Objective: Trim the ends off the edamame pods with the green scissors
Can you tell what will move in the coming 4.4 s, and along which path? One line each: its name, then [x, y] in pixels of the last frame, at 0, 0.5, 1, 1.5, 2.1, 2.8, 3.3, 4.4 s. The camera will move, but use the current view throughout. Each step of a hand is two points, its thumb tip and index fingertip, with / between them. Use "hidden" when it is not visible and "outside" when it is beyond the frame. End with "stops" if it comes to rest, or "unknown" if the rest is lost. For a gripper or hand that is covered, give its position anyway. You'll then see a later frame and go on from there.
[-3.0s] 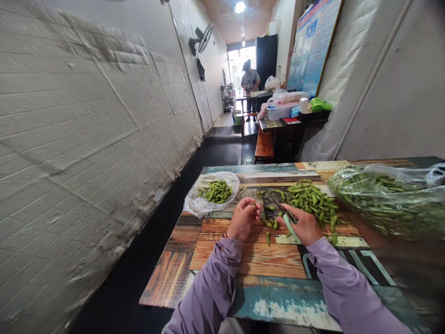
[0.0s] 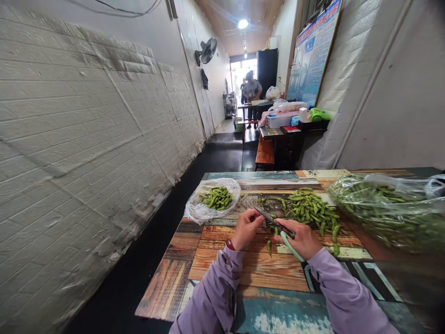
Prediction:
green-handled scissors: [280, 228] [283, 224] [280, 225] [282, 224] [288, 221] [285, 220] [287, 222] [279, 227]
green edamame pod: [270, 247] [270, 247] [270, 247] [270, 247] [270, 247] [264, 228] [260, 215] [260, 219]
left hand: [266, 217]/[264, 222] [261, 212]/[257, 213] [264, 215]/[261, 215] [265, 215]/[261, 215] [260, 212]/[260, 216] [273, 241]/[272, 243] [261, 212]/[260, 213] [267, 216]/[265, 219]
right hand: [277, 237]/[274, 222] [278, 232]/[277, 216] [276, 234]/[274, 217] [277, 233]/[275, 218] [281, 226]/[282, 212] [280, 225]/[280, 213] [280, 226]/[282, 213] [276, 237]/[273, 220]

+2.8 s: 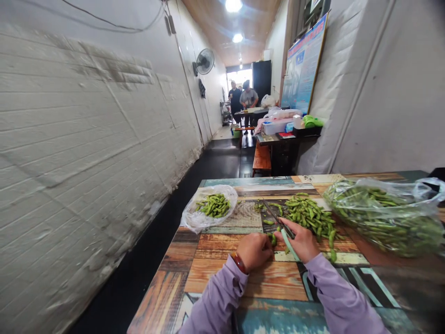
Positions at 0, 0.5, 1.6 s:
green-handled scissors: [282, 227] [284, 229] [277, 234]
green edamame pod: [262, 236] [257, 223] [257, 227]
left hand: [270, 250]/[269, 251] [258, 220]/[257, 220] [264, 224]/[262, 227]
right hand: [277, 233]/[277, 220] [277, 234]/[279, 220] [274, 245]/[270, 227]

